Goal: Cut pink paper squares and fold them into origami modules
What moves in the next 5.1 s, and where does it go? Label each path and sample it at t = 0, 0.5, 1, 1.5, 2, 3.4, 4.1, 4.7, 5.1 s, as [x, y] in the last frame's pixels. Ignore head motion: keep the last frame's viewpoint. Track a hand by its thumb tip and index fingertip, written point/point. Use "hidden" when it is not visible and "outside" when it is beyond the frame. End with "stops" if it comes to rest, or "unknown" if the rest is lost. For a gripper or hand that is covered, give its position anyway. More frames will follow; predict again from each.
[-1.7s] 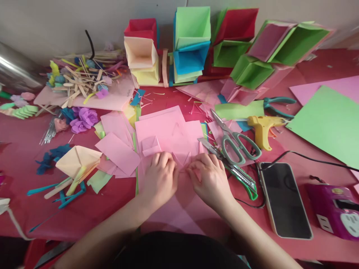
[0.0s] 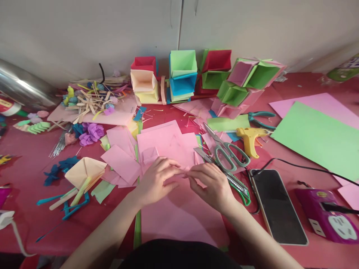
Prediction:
folded pink origami module: [183, 173] [183, 174] [185, 178] [181, 190] [188, 183] [185, 183] [185, 184] [188, 176] [186, 162]
left hand: [180, 180]/[185, 174] [183, 167]/[185, 170] [182, 171]/[187, 176] [181, 173]/[181, 184] [184, 177]/[188, 183] [183, 179]/[183, 182] [180, 175]/[181, 180] [164, 166]/[162, 147] [165, 158]/[159, 141]
right hand: [192, 175]/[187, 176] [189, 170]/[184, 165] [191, 176]/[183, 172] [192, 187]/[183, 179] [193, 179]/[188, 174] [192, 178]/[189, 185] [191, 176]/[190, 185] [198, 168]/[196, 175] [198, 163]/[194, 160]

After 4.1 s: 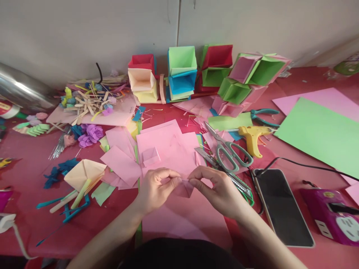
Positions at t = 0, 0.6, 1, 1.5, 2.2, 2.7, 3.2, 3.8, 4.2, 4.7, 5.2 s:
folded pink origami module: [186, 187] [189, 177] [187, 163] [174, 159] [175, 161] [173, 140] [165, 111] stops
folded pink origami module: [151, 156] [155, 156] [156, 158] [168, 157] [170, 160] [170, 141] [164, 111] stops
pink paper sheet: [166, 159] [166, 159] [166, 159] [166, 159] [166, 159] [166, 159] [166, 159] [166, 159] [166, 159] [165, 169] [164, 157]
left hand: [180, 177]/[182, 182] [164, 167]/[162, 148] [165, 159]/[158, 142] [178, 158]/[172, 146] [165, 155]/[167, 142] [163, 154]/[154, 140] [158, 156]/[158, 145] [157, 161]/[161, 155] [154, 156]/[158, 151] [162, 175]/[163, 156] [158, 168]/[163, 171]
right hand: [192, 178]/[191, 187] [199, 169]/[197, 176] [199, 164]/[195, 161] [180, 167]/[176, 162] [181, 169]/[175, 158] [181, 143]/[180, 134] [171, 110]/[176, 108] [183, 135]/[185, 134] [178, 180]/[175, 160] [184, 175]/[183, 179] [189, 176]/[189, 180]

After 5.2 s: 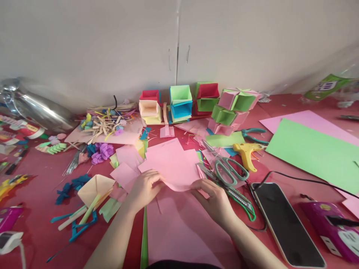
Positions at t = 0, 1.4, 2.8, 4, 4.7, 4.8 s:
left hand: [162, 182]/[167, 185] [192, 223]/[194, 191] [192, 222]/[194, 188] [191, 228]/[194, 191] [193, 229]/[195, 190] unknown
right hand: [191, 189]/[191, 193] [200, 189]/[192, 180] [205, 194]/[199, 186] [203, 193]/[199, 193] stops

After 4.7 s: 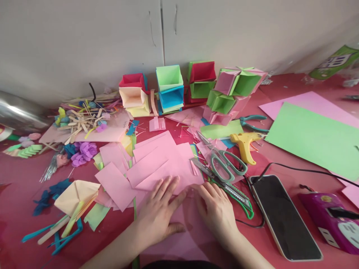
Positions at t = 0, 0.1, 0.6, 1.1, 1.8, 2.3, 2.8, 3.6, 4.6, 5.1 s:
pink paper sheet: [162, 170] [162, 170] [162, 171] [163, 171] [162, 172] [162, 171] [162, 171] [163, 176] [163, 168] [173, 186]
right hand: [198, 192]/[192, 191] [197, 191]/[192, 189] [207, 212]/[199, 200] [209, 214]/[200, 201] [202, 222]/[189, 208] [200, 213]/[191, 204] [203, 213]/[191, 202] [188, 188]/[187, 185] [182, 188]/[180, 188] [203, 204]/[196, 160]

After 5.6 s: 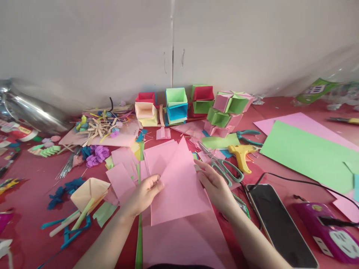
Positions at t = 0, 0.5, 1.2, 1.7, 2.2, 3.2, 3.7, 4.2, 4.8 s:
pink paper sheet: [180, 187] [173, 186] [172, 174] stops
left hand: [165, 181]/[161, 188] [159, 204]/[158, 181] [153, 178]/[150, 166] [178, 211]/[173, 182] [179, 215]/[177, 184] [181, 212]/[181, 185] [184, 224]/[179, 189] [184, 223]/[178, 186] [179, 217]/[171, 183]
right hand: [199, 173]/[193, 164] [199, 190]/[183, 187] [187, 178]/[192, 183] [187, 177]/[192, 180] [189, 178]/[192, 180] [195, 197]/[185, 186] [192, 200]/[182, 187] [191, 199]/[181, 187] [195, 203]/[182, 188]

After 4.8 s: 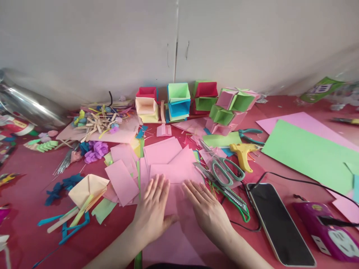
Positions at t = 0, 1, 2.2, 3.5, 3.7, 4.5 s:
green utility knife: [227, 192] [218, 186] [217, 204] [208, 200] stops
left hand: [179, 214]/[172, 181] [171, 190]/[173, 165] [172, 190]/[183, 179] [173, 185]/[184, 175] [172, 179]/[184, 172] [172, 180]/[182, 171]
right hand: [196, 201]/[183, 186] [224, 194]/[220, 182] [224, 204]/[211, 191] [216, 201]/[202, 190] [218, 197]/[204, 187] [217, 201]/[205, 191]

